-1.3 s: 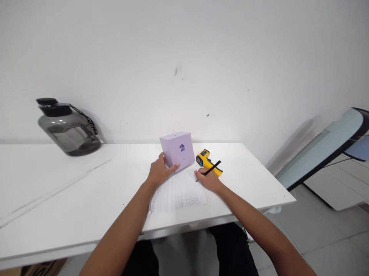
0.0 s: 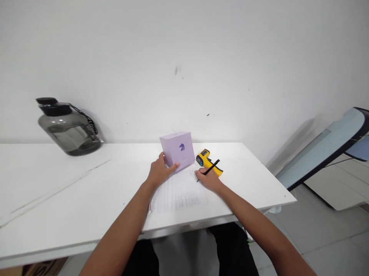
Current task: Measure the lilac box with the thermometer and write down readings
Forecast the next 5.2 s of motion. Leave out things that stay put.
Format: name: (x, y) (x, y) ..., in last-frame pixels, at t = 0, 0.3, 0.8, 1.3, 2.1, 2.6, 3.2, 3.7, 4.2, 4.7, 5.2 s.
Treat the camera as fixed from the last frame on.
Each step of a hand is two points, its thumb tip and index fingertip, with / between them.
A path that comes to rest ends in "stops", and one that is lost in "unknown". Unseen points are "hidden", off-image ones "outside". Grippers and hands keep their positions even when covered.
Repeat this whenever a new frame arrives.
black pen: (209, 170) (208, 171) (210, 171) (187, 188) (187, 188) (187, 188) (187, 188) (187, 188) (187, 188) (187, 188) (190, 187)
yellow infrared thermometer: (208, 162) (208, 162) (208, 162) (208, 162) (208, 155) (196, 160) (199, 159) (201, 156) (205, 157) (203, 158) (208, 162)
right hand: (196, 171)/(203, 179) (196, 171)/(203, 179) (196, 170)/(202, 177) (198, 173)/(191, 169) (201, 162)/(202, 160) (193, 174)/(194, 167) (195, 169)/(199, 159) (199, 165)/(202, 156) (204, 162)/(208, 156) (200, 167)/(198, 164) (197, 177)/(189, 177)

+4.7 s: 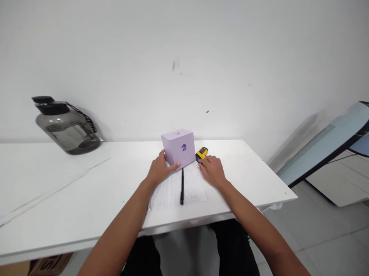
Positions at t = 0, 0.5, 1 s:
right hand: (199, 165)/(198, 161) (197, 174)/(189, 175) (190, 177)/(187, 179)

